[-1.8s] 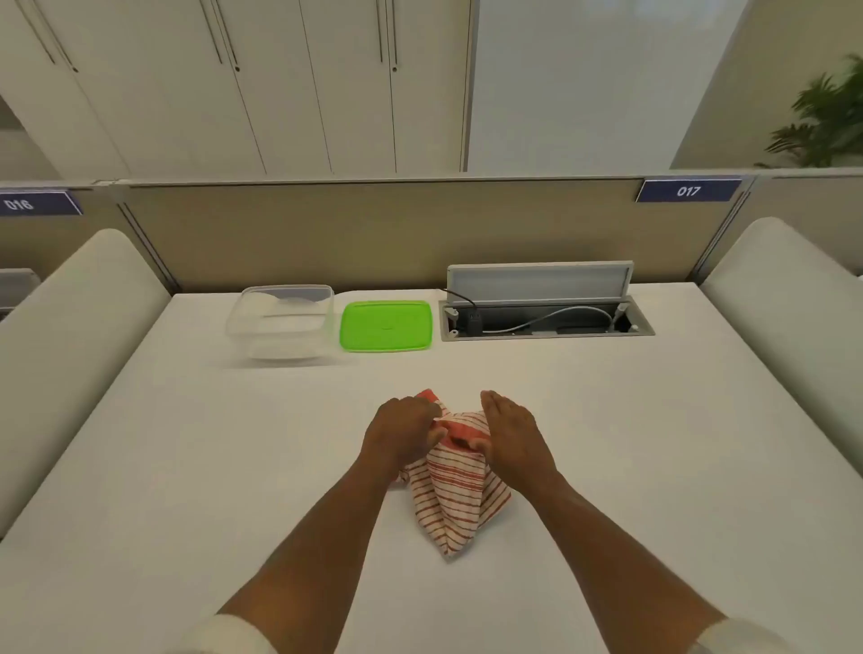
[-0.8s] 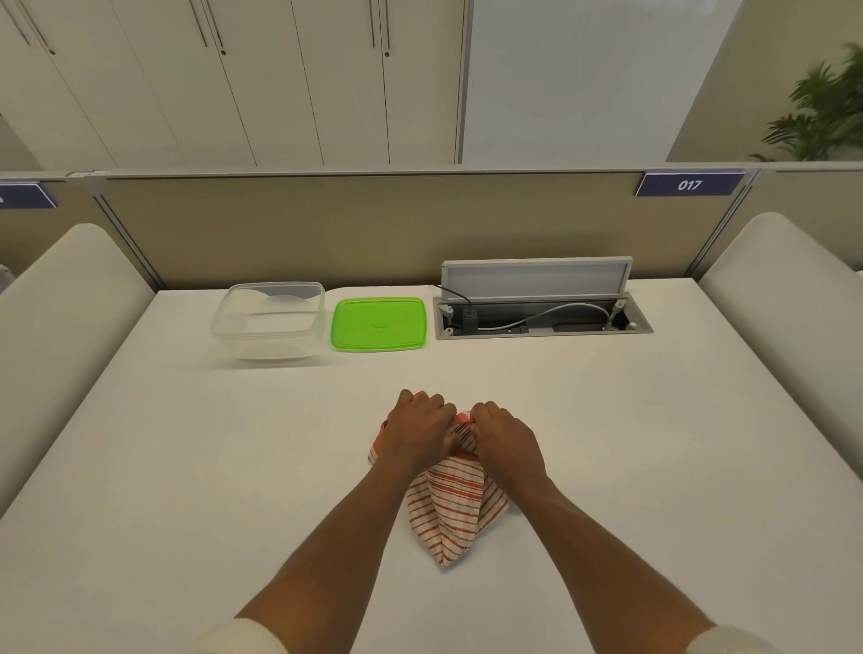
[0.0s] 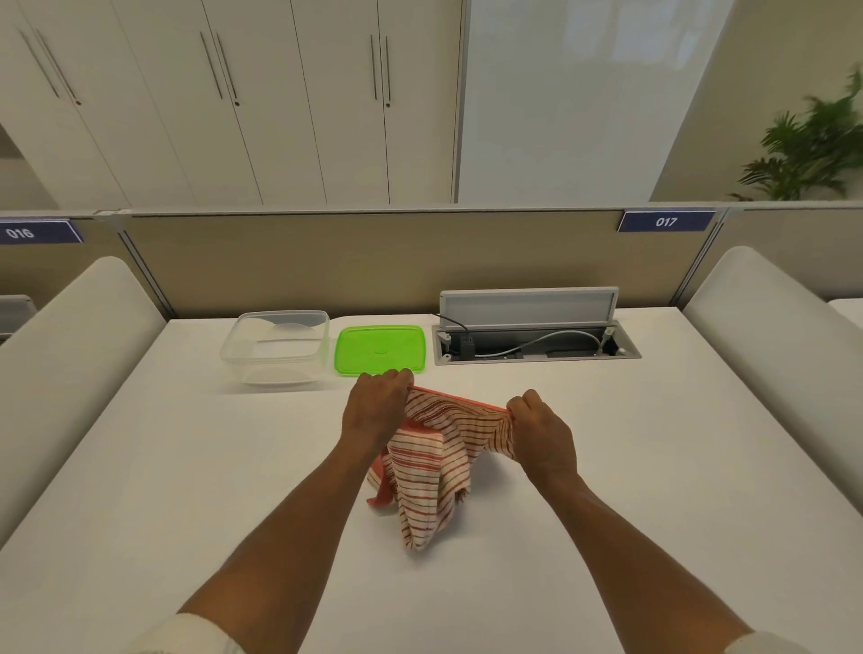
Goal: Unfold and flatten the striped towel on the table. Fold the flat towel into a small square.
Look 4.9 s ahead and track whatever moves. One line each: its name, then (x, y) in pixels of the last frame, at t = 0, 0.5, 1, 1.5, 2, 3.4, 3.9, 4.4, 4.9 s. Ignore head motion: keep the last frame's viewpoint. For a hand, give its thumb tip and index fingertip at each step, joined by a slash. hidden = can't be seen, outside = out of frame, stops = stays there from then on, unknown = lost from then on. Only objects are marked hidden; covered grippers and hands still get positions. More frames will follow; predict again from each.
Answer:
red and white striped towel: (431, 456) (446, 411) (452, 345) (457, 316) (452, 427) (450, 456) (448, 454) stops
left hand: (404, 389)/(405, 389) (325, 365)/(331, 366) (300, 284)/(301, 286) (296, 201)/(291, 207) (279, 423)/(289, 422) (346, 401)/(339, 397) (358, 419)/(338, 429) (360, 420)/(347, 426) (358, 419)/(347, 421)
right hand: (496, 435)/(512, 419) (556, 363)/(556, 365) (590, 287)/(593, 286) (611, 216)/(628, 207) (639, 445)/(621, 430) (538, 399)/(548, 388) (346, 502)/(349, 496) (331, 514)/(350, 490) (308, 534)/(327, 507)

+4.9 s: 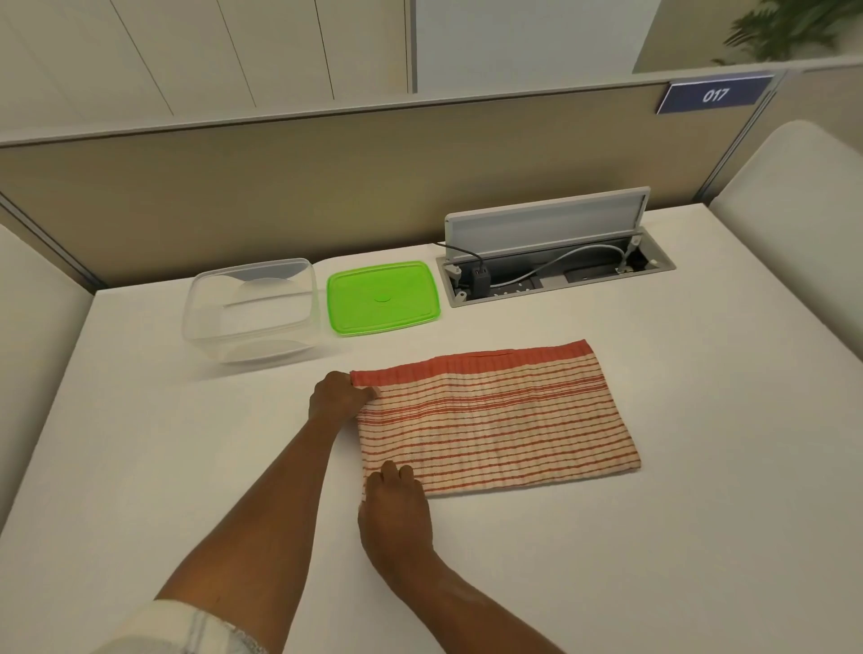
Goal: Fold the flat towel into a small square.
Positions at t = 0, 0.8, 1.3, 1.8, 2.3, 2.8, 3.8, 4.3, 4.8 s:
red and white striped towel: (489, 421) (482, 427) (498, 431) (534, 425) stops
left hand: (380, 390)/(365, 392) (366, 394)/(357, 391) (398, 348)/(394, 343) (540, 339)/(520, 319) (580, 337)/(551, 332) (594, 401)/(570, 361) (546, 466)/(515, 414) (522, 504)/(508, 456) (499, 476)/(497, 455)
right hand: (356, 537)/(370, 502) (341, 525)/(348, 496) (401, 459)/(407, 461) (574, 457)/(578, 452) (608, 462)/(620, 463) (613, 473)/(621, 473) (606, 479)/(592, 447) (614, 508)/(595, 476) (618, 493)/(607, 469)

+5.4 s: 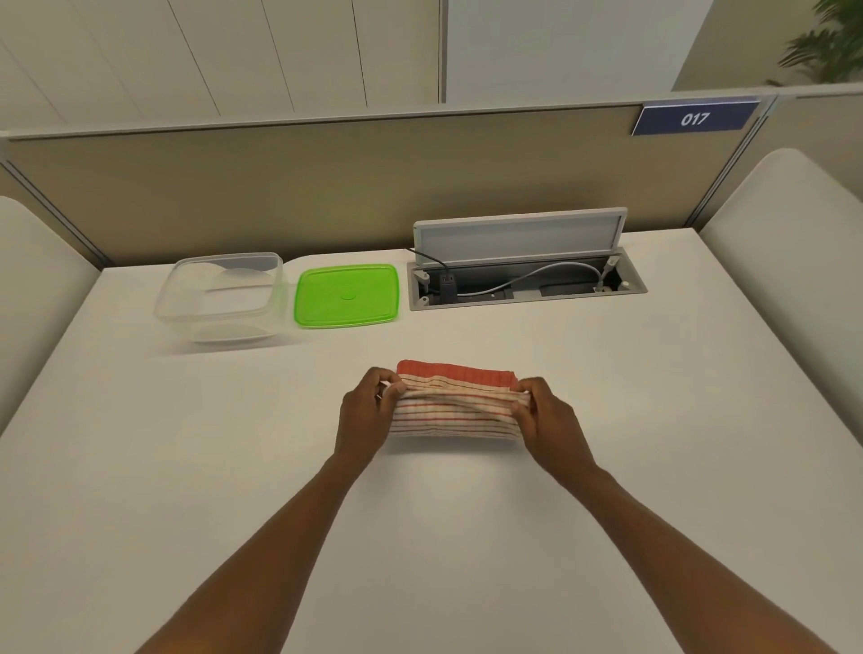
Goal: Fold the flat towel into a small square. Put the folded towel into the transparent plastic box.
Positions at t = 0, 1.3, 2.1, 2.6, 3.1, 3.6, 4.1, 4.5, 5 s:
red and white striped towel: (456, 403) (460, 390) (460, 390) (462, 396) (458, 411) (413, 400) (300, 363) (217, 290) (187, 262)
left hand: (398, 382)/(396, 384) (443, 386)/(433, 352) (416, 376)/(395, 353) (415, 384)/(399, 386) (402, 391)/(396, 391) (351, 380)/(344, 387) (249, 346)/(242, 356) (160, 285)/(164, 290) (143, 252)/(148, 261)
right hand: (515, 402)/(517, 391) (468, 393)/(483, 356) (502, 385)/(529, 353) (509, 399)/(533, 390) (503, 422)/(506, 417) (457, 403)/(463, 397) (363, 369)/(366, 361) (296, 293)/(298, 287) (252, 265)/(263, 262)

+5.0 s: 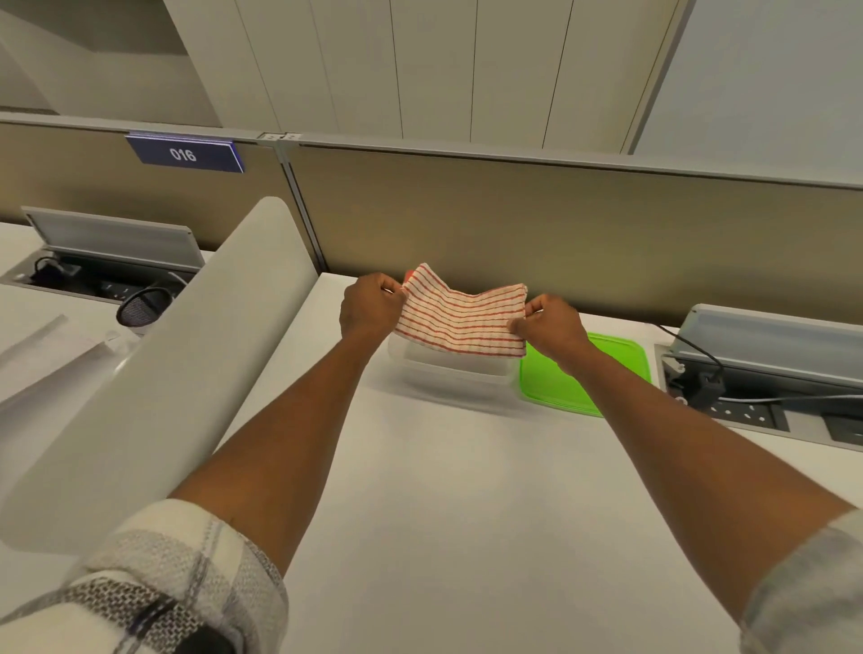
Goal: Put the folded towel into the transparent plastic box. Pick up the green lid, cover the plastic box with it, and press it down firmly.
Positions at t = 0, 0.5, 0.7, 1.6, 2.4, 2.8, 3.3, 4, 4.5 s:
red and white striped towel: (461, 317) (459, 340) (458, 343) (464, 348) stops
green plastic lid: (587, 373) (587, 373) (587, 373) (587, 373) (582, 374) (618, 380) (620, 378) (497, 334) (456, 329)
left hand: (402, 287)/(400, 295) (412, 310)/(398, 313) (413, 319)/(396, 317) (473, 327)/(474, 317) (552, 400)/(559, 400) (563, 400)/(579, 397) (588, 355)/(590, 324) (442, 351)/(413, 308) (409, 340)/(384, 308)
right hand: (510, 326)/(521, 323) (503, 335)/(512, 327) (512, 339)/(513, 329) (552, 355)/(555, 336) (638, 429)/(624, 414) (691, 432)/(682, 398) (696, 387)/(719, 399) (574, 310)/(579, 313) (502, 331)/(521, 311)

